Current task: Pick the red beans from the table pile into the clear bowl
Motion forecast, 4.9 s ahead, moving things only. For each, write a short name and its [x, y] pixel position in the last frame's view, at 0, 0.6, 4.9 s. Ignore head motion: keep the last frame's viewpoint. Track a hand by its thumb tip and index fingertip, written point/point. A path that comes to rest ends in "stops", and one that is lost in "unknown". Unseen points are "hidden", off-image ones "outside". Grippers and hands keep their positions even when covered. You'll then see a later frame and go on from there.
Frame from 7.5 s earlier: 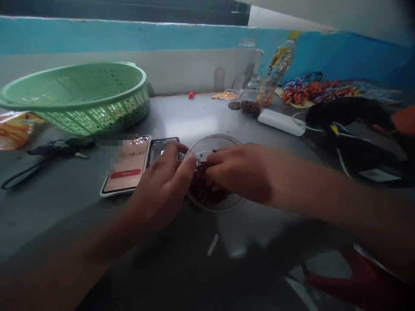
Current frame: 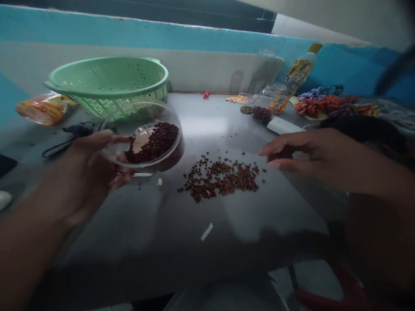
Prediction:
right hand: [269, 167]/[261, 160] [258, 163]/[248, 151] unknown

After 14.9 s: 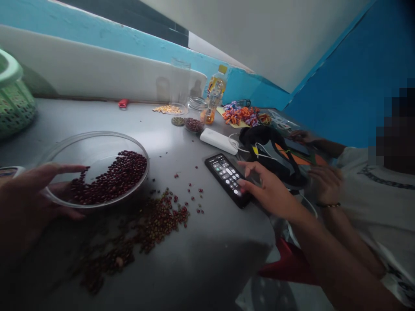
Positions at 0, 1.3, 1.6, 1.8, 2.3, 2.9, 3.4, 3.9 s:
right hand: [240, 182]/[247, 178] [177, 159]/[182, 156] [181, 182]/[183, 175] [193, 192]/[192, 194] [119, 165]/[109, 160] [176, 204]/[170, 205] [187, 201]/[173, 206] [186, 201]/[175, 208]

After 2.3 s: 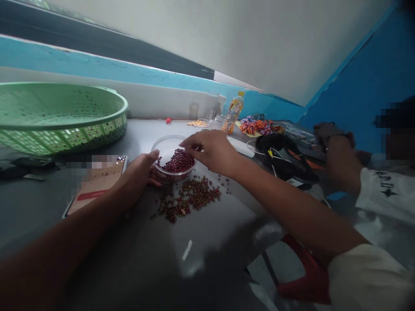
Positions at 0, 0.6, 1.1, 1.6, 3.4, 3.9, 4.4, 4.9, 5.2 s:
small handful of red beans: hidden [214, 173] [217, 176] [217, 176] [208, 178] [209, 173] [210, 178] [190, 152] hidden
right hand: [188, 150]/[181, 148] [211, 185]/[207, 184] [218, 183]/[209, 186] [218, 183]/[211, 187] [205, 188]/[203, 189] [206, 182]/[205, 183] [211, 184]/[207, 186] [192, 156]/[188, 155] [206, 178]/[204, 177]

